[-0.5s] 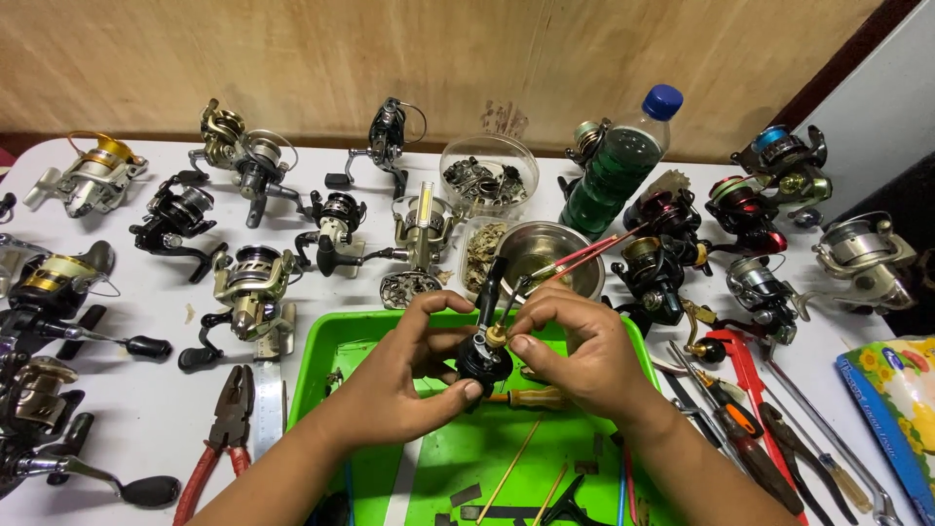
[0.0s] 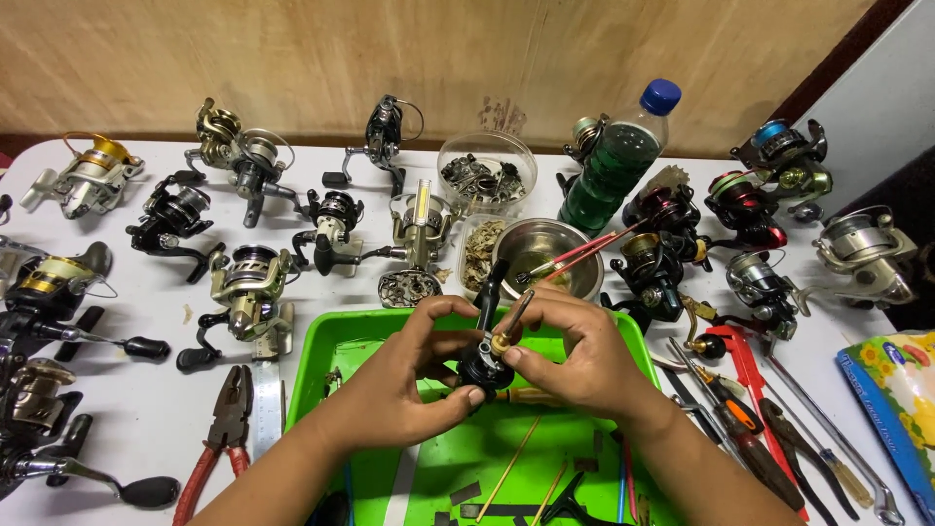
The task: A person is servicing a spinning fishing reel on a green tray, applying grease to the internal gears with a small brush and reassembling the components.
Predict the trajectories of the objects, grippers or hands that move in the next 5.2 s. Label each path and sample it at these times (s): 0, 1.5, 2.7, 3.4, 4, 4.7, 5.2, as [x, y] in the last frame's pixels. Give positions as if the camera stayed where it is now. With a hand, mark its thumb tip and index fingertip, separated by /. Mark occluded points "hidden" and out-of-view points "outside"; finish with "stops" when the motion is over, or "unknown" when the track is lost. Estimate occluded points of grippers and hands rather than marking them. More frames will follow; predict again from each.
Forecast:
black spinning reel body with shaft: [485, 361] [483, 366] [486, 364] [487, 368] [476, 344] [469, 349] [472, 351]
left hand: [480, 395]/[477, 319] [480, 393]/[504, 345] [484, 394]/[498, 356] [485, 397]/[494, 364] [474, 377]/[473, 320] [477, 376]/[478, 329] [479, 374]/[482, 332]
right hand: [502, 348]/[500, 338] [504, 353]/[501, 341] [512, 340]/[513, 332] [510, 347]/[506, 335] [521, 346]/[534, 341] [493, 353]/[501, 352] [495, 350]/[501, 354]

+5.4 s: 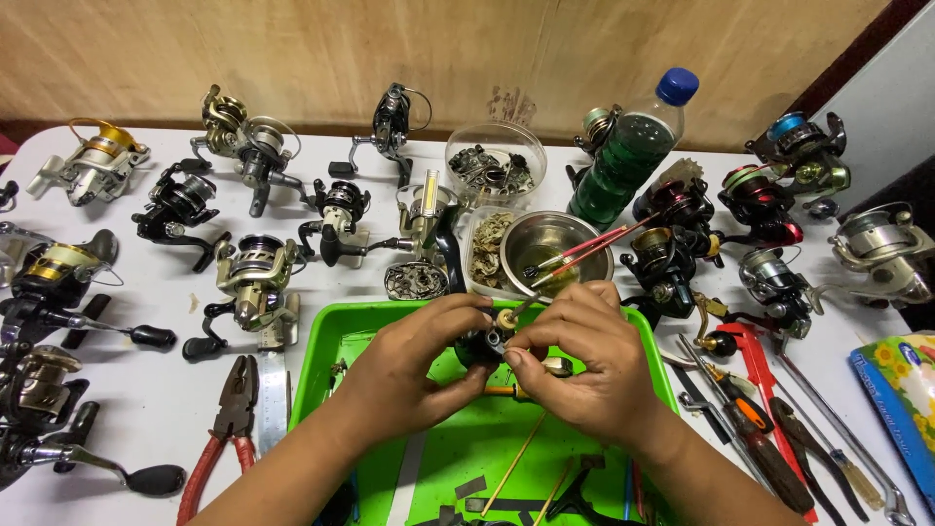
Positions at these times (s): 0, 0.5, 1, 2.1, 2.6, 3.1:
left hand: [488, 367]/[487, 322] [483, 363]/[495, 336] [486, 359]/[494, 333] [484, 364]/[481, 323] [484, 357]/[479, 318] [478, 359]/[465, 309]
right hand: [505, 348]/[511, 352] [507, 346]/[516, 353] [507, 340]/[516, 344] [500, 345]/[506, 346] [497, 343]/[506, 343] [508, 329]/[514, 333]

